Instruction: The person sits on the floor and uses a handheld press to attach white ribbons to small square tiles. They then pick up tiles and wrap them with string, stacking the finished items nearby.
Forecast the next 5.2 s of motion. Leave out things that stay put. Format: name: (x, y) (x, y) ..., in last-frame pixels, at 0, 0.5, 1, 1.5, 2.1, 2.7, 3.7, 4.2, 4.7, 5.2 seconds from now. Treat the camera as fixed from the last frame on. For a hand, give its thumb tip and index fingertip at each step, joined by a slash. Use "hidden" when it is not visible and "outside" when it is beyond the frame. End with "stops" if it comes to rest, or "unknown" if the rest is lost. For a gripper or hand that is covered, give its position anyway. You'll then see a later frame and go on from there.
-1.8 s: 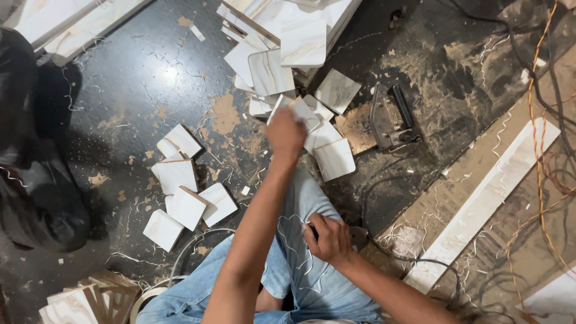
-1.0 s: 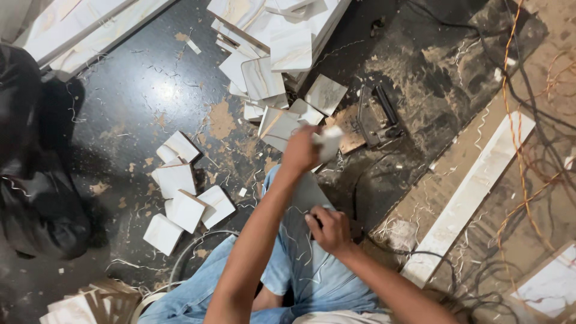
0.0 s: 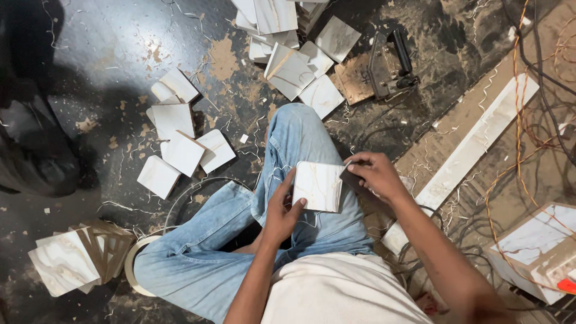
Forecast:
white marble-pattern square tile: (318, 186) (309, 188) (302, 201) (305, 202) (306, 187) (307, 187) (319, 187) (318, 185) (302, 181) (231, 159)
flat dark metal scraper blade: (360, 187) (352, 191) (338, 197) (365, 192) (351, 194) (349, 208) (384, 154) (364, 146) (327, 159) (335, 161)
left hand: (304, 201)/(293, 170) (296, 199)/(292, 170) (307, 192)/(295, 181) (317, 196)/(293, 178) (315, 187)/(283, 164) (316, 187)/(285, 162) (333, 185)/(321, 159) (301, 175)/(294, 157) (282, 175)/(272, 155) (257, 103)/(247, 89)
right hand: (351, 169)/(346, 165) (341, 171)/(336, 164) (323, 198)/(319, 189) (326, 201)/(319, 194) (334, 183)/(331, 178) (335, 185)/(334, 179) (338, 161)/(331, 157) (320, 160)/(316, 154) (302, 146)/(314, 147) (307, 148)/(311, 149)

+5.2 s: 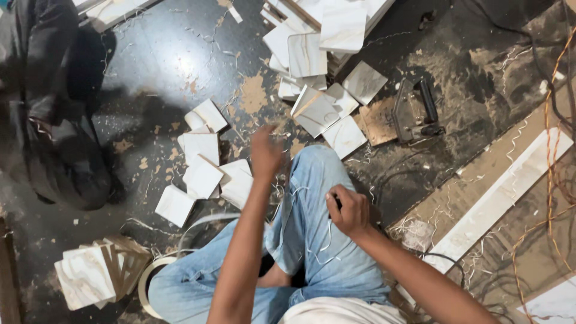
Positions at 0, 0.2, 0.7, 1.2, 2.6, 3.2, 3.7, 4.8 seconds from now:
white marble-pattern square tile: (316, 112) (315, 107) (305, 117) (295, 148) (340, 240) (330, 235) (328, 223) (323, 210)
flat dark metal scraper blade: (356, 209) (360, 207) (365, 205) (360, 211) (399, 217) (374, 224) (379, 209) (394, 232)
left hand: (282, 140)/(273, 127) (321, 116)/(336, 98) (302, 120)/(308, 115) (269, 133)/(269, 121) (344, 218)/(345, 203) (317, 243)/(299, 222) (307, 219)/(303, 195) (343, 241)/(357, 219)
right hand: (328, 193)/(332, 194) (331, 192)/(333, 193) (330, 189)/(333, 192) (350, 187)/(347, 187) (353, 210)/(352, 201) (347, 214)/(348, 206) (349, 200)/(346, 192) (376, 201)/(375, 202)

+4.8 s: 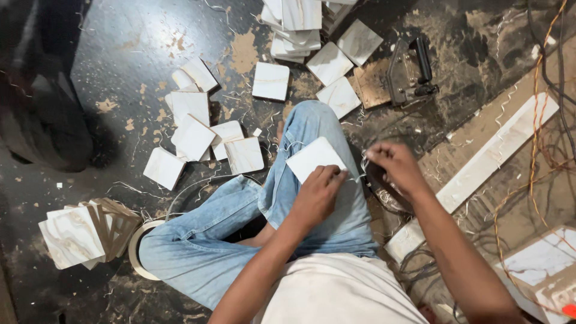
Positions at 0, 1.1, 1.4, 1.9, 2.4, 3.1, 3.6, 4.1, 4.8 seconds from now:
white marble-pattern square tile: (316, 162) (313, 166) (212, 143) stops
white marble-pattern square tile: (339, 97) (339, 97) (339, 97) (339, 97) (322, 77) (288, 185) (327, 196) stops
flat dark metal scraper blade: (385, 184) (341, 156) (345, 198) (355, 203) (383, 201) (371, 188) (372, 217) (382, 196) (369, 218)
left hand: (335, 192)/(350, 169) (290, 160)/(287, 154) (198, 158)/(192, 154) (327, 89)/(322, 78) (306, 79)/(308, 64) (261, 196)/(263, 179) (304, 207)/(300, 190) (306, 203)/(304, 184) (310, 184)/(304, 169)
right hand: (369, 154)/(367, 157) (329, 136)/(333, 131) (329, 184)/(331, 186) (342, 183)/(343, 187) (332, 207)/(314, 178) (354, 165)/(354, 154) (362, 191)/(360, 187) (357, 187)/(356, 181) (357, 200)/(355, 198)

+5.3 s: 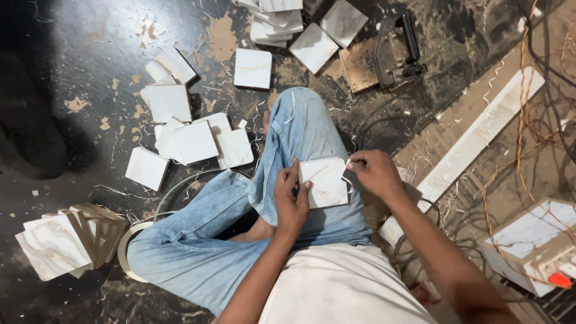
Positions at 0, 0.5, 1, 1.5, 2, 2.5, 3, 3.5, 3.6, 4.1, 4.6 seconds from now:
white marble-pattern square tile: (323, 183) (327, 183) (329, 184) (325, 180) (309, 180) (158, 177) stops
white marble-pattern square tile: (253, 68) (253, 68) (253, 68) (253, 68) (253, 68) (253, 68) (250, 60) (308, 168) (312, 175) stops
flat dark metal scraper blade: (383, 182) (363, 151) (352, 150) (382, 171) (323, 156) (325, 166) (325, 159) (366, 190) (366, 201) (360, 195) (376, 154)
left hand: (309, 183)/(298, 159) (308, 175)/(305, 153) (312, 170)/(306, 149) (313, 167)/(308, 157) (288, 171)/(280, 152) (214, 122)/(200, 99) (244, 66)/(246, 65) (307, 183)/(300, 168) (311, 189)/(303, 174) (311, 187)/(301, 172) (308, 187)/(301, 166)
right hand: (348, 166)/(349, 159) (319, 156)/(317, 152) (316, 148)/(315, 142) (341, 165)/(345, 159) (301, 145)/(306, 141) (311, 143)/(312, 142) (313, 142)/(315, 140) (360, 162)/(358, 150) (360, 173)/(356, 168) (349, 169)/(346, 166) (335, 152)/(331, 146)

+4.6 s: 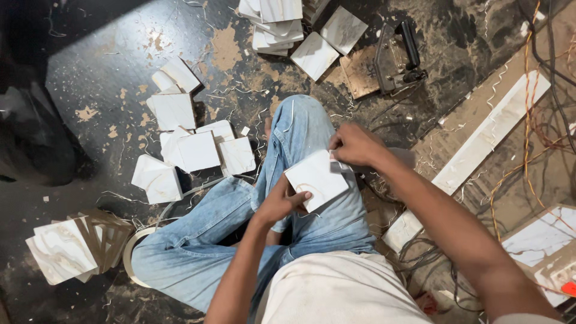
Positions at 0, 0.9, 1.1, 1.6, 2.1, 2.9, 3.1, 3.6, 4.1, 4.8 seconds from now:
white marble-pattern square tile: (317, 180) (316, 179) (318, 181) (315, 182) (317, 183) (322, 185) (312, 184) (194, 157) stops
white marble-pattern square tile: outside outside outside outside outside outside outside outside outside (318, 186)
flat dark metal scraper blade: (378, 160) (366, 139) (348, 130) (361, 172) (360, 204) (356, 156) (335, 156) (334, 161) (341, 154) (369, 196)
left hand: (310, 193)/(303, 172) (300, 181)/(292, 152) (301, 181)/(296, 154) (319, 198)/(279, 158) (324, 200)/(286, 166) (323, 201)/(298, 151) (303, 192)/(286, 155) (207, 109)/(195, 98) outside (329, 170)/(336, 161)
right hand: (336, 158)/(333, 152) (323, 156)/(323, 151) (302, 155)/(301, 150) (333, 159)/(341, 156) (338, 192)/(346, 193) (309, 156)/(313, 150) (300, 152)/(305, 147) (308, 146)/(311, 150) (310, 143)/(313, 147) (357, 175)/(352, 168)

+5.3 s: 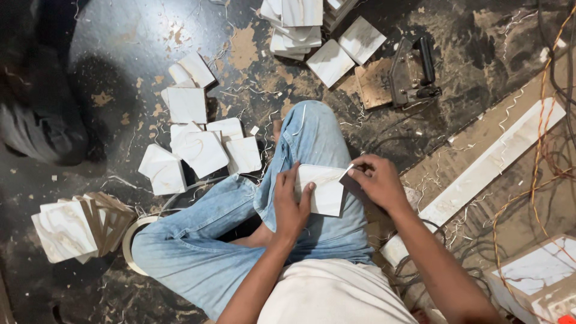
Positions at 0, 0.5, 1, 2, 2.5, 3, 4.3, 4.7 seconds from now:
white marble-pattern square tile: (320, 189) (322, 187) (329, 198) (326, 194) (301, 187) (197, 153) stops
white marble-pattern square tile: outside outside outside outside outside outside outside (278, 128)
flat dark metal scraper blade: (364, 193) (391, 165) (387, 172) (362, 145) (349, 155) (343, 166) (344, 159) (342, 175)
left hand: (311, 184)/(297, 163) (315, 177)/(305, 158) (335, 182)/(332, 171) (305, 180)/(307, 163) (281, 177)/(266, 153) (219, 92)/(213, 77) (280, 54)/(277, 32) (281, 156)/(279, 141)
right hand: (351, 171)/(352, 165) (343, 171)/(340, 166) (346, 171)/(345, 166) (317, 164)/(313, 159) (329, 131)/(329, 143) (313, 148)/(316, 154) (313, 139)/(318, 148) (343, 147)/(336, 151)

